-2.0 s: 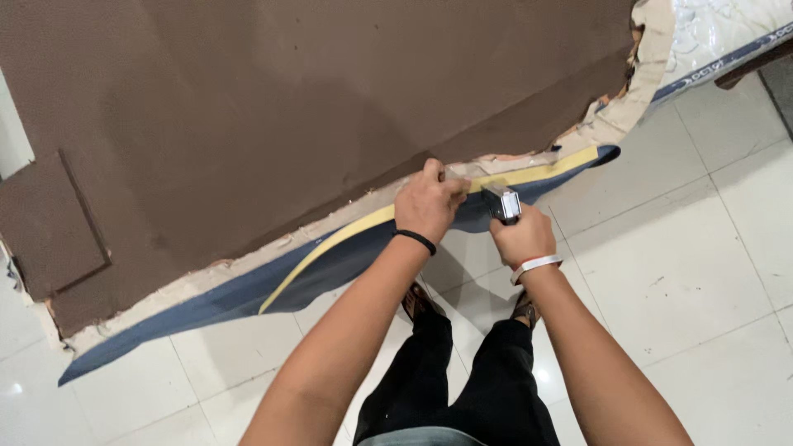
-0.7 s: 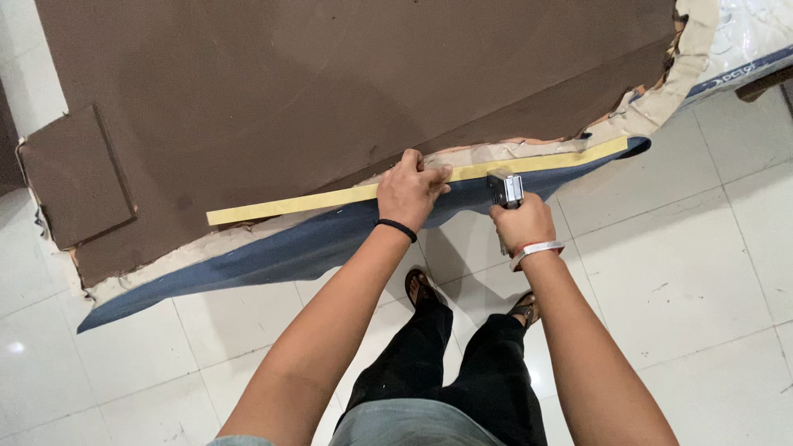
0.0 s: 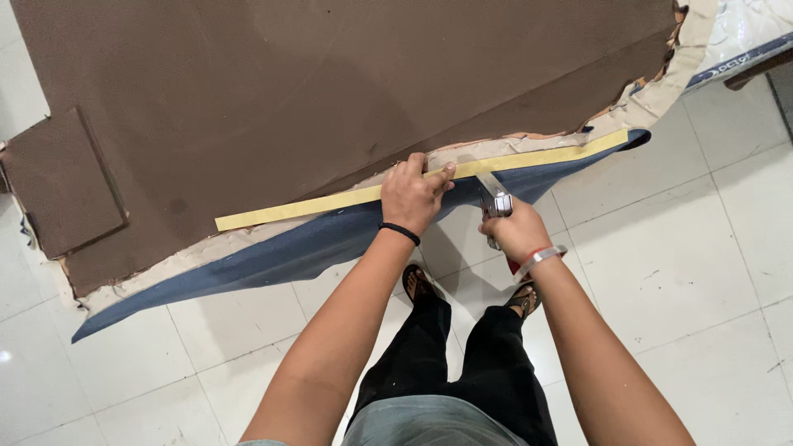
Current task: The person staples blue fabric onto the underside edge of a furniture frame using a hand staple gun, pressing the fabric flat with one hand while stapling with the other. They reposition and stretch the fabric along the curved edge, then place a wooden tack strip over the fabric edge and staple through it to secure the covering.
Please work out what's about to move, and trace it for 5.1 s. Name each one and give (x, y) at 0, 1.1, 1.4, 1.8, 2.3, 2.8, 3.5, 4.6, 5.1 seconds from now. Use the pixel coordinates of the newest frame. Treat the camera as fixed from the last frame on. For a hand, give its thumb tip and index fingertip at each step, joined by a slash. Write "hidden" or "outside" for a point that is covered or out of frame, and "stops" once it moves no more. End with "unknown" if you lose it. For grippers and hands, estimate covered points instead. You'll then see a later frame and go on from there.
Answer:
silver staple gun: (497, 199) (521, 203) (388, 179) (66, 290) outside outside outside outside outside
long yellow tack strip: (424, 181) (421, 162) (387, 134) (387, 134) (387, 134) hidden hidden hidden hidden
left hand: (454, 179)/(451, 173) (422, 196)/(422, 171) (335, 248)/(327, 215) (69, 386)/(4, 388) outside outside outside outside outside
right hand: (485, 226)/(489, 216) (523, 226)/(511, 192) (415, 201)/(385, 165) (111, 266)/(86, 262) outside outside outside outside outside

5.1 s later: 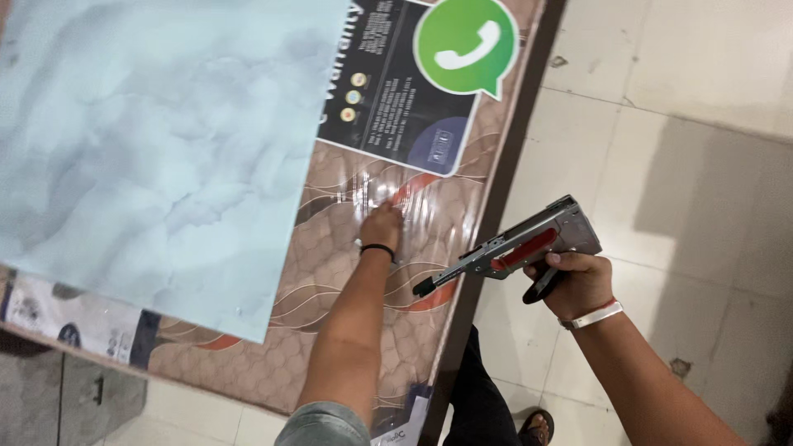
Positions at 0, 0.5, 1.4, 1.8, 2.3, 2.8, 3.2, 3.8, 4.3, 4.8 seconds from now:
silver staple gun: (533, 243) (685, 361) outside outside outside (556, 340) (548, 358) (631, 416) outside outside
short strip of staples: (477, 263) (668, 384) outside hidden hidden hidden hidden hidden hidden hidden
bunch of long staple strips: (381, 249) (381, 249) (381, 249) (381, 249) (381, 249) (381, 249) (378, 245) (387, 278) hidden hidden
left hand: (400, 206)/(395, 200) (634, 367)/(640, 343) outside outside (625, 402)/(659, 445) (470, 298)/(479, 330) (400, 252)/(387, 252) (399, 292)/(372, 286) outside outside
right hand: (555, 257)/(548, 229) (703, 391)/(696, 349) outside outside outside/(722, 429) (573, 365)/(558, 328) (560, 369)/(555, 347) (644, 439)/(635, 407) outside outside

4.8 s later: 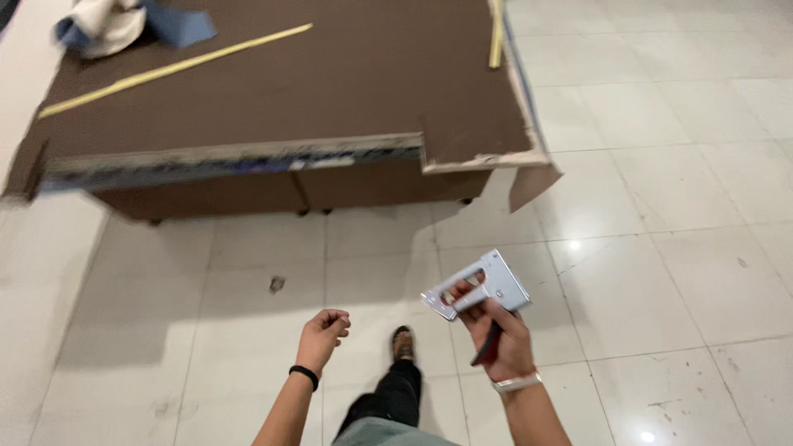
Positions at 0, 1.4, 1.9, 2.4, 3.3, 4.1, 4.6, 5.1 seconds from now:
silver staple gun: (481, 287) (623, 64) (582, 26) (490, 11) (479, 23) (477, 21) (480, 18) (472, 15)
left hand: (343, 318)/(347, 316) (520, 101)/(517, 102) (499, 43)/(494, 45) (463, 16)/(430, 5) (465, 31)/(429, 25) stops
right hand: (491, 300)/(479, 278) (630, 70)/(615, 70) (585, 33)/(577, 34) (498, 17)/(495, 17) (488, 22)/(484, 28) (485, 21)/(484, 23) (492, 19)/(484, 21) (482, 14)/(480, 18)

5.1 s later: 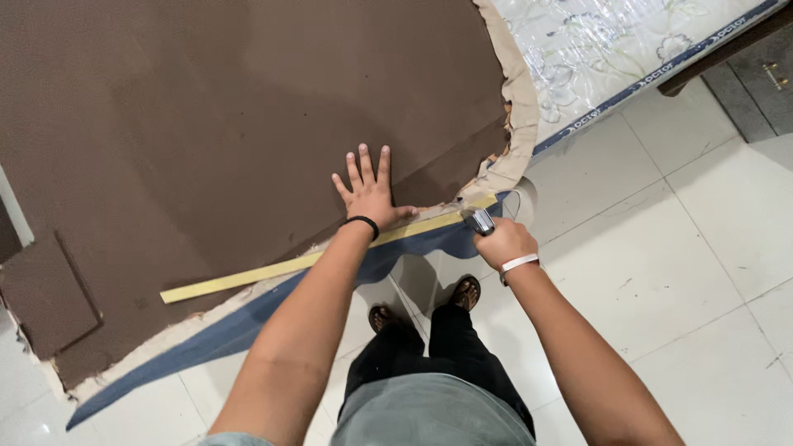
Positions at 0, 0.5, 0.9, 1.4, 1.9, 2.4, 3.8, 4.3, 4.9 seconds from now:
silver staple gun: (477, 218) (505, 219) (502, 206) (484, 258) (421, 271) (416, 259) (396, 264) (390, 257) (377, 263)
long yellow tack strip: (320, 258) (320, 258) (320, 258) (320, 258) (269, 297) (255, 305) (242, 298) (251, 287) (242, 294)
left hand: (416, 216)/(383, 146) (413, 214)/(379, 140) (414, 215)/(380, 143) (401, 209)/(376, 144) (363, 254)/(358, 235) (382, 244)/(374, 234) (353, 254)/(349, 245) (358, 252)/(355, 248) (353, 255)/(356, 240)
right hand: (477, 238)/(485, 235) (493, 243)/(505, 227) (497, 224)/(504, 218) (476, 282)/(478, 273) (412, 294)/(420, 287) (403, 282)/(410, 275) (388, 290)/(397, 276) (385, 272)/(395, 265) (374, 282)/(384, 273)

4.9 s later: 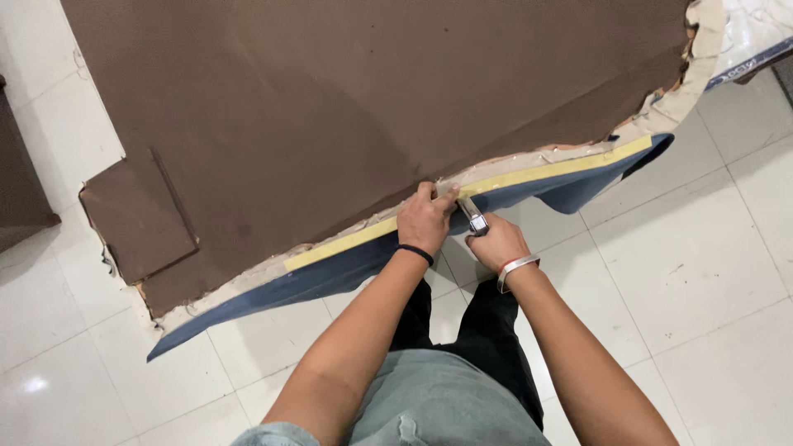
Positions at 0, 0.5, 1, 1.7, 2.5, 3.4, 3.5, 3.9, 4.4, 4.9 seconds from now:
silver staple gun: (473, 217) (474, 222) (464, 223) (455, 227) (452, 238) (427, 246) (422, 243) (419, 242) (407, 242) (396, 248)
long yellow tack strip: (468, 190) (456, 195) (449, 188) (447, 191) (428, 197) (399, 207) (399, 205) (393, 214) (389, 224) (378, 233)
left hand: (452, 206)/(459, 189) (429, 214)/(426, 206) (434, 216)/(431, 205) (433, 215)/(433, 202) (409, 223)/(406, 220) (382, 238)/(378, 229) (384, 237)/(379, 231) (385, 237)/(381, 226) (368, 240)/(364, 232) (359, 247)/(356, 238)
right hand: (471, 236)/(478, 229) (470, 250)/(477, 235) (461, 243)/(471, 236) (454, 255)/(463, 240) (453, 268)/(458, 245) (428, 272)/(436, 250) (420, 266)/(431, 250) (419, 265)/(427, 255) (404, 260)/(414, 253) (397, 273)/(406, 261)

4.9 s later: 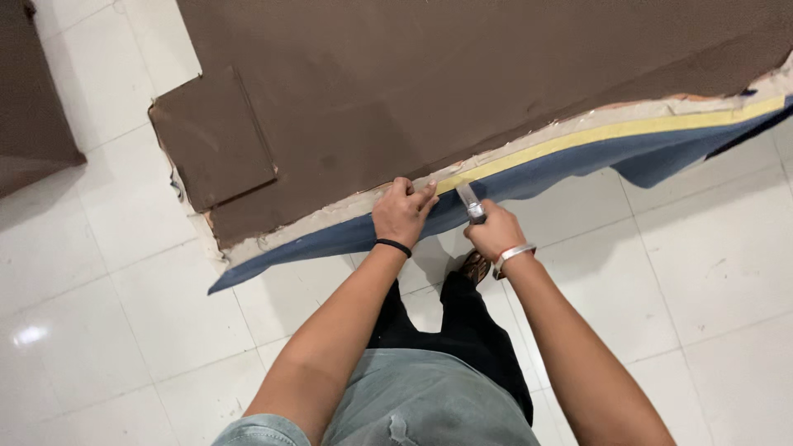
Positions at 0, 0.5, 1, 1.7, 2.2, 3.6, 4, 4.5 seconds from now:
silver staple gun: (472, 204) (466, 220) (459, 214) (436, 217) (422, 226) (408, 234) (454, 258) (451, 236)
long yellow tack strip: (585, 136) (576, 141) (574, 141) (564, 142) (553, 147) (568, 147) (573, 142) (576, 131)
left hand: (435, 199)/(434, 189) (421, 213)/(419, 198) (408, 216)/(402, 209) (395, 217)/(392, 208) (391, 220)/(394, 207) (388, 227)/(394, 206) (392, 216)/(389, 206) (391, 199)/(386, 194)
right hand: (472, 230)/(480, 220) (464, 246)/(470, 234) (452, 232)/(459, 227) (432, 239)/(440, 233) (418, 246)/(426, 237) (402, 260)/(413, 245) (436, 281)/(441, 273) (437, 259)/(442, 248)

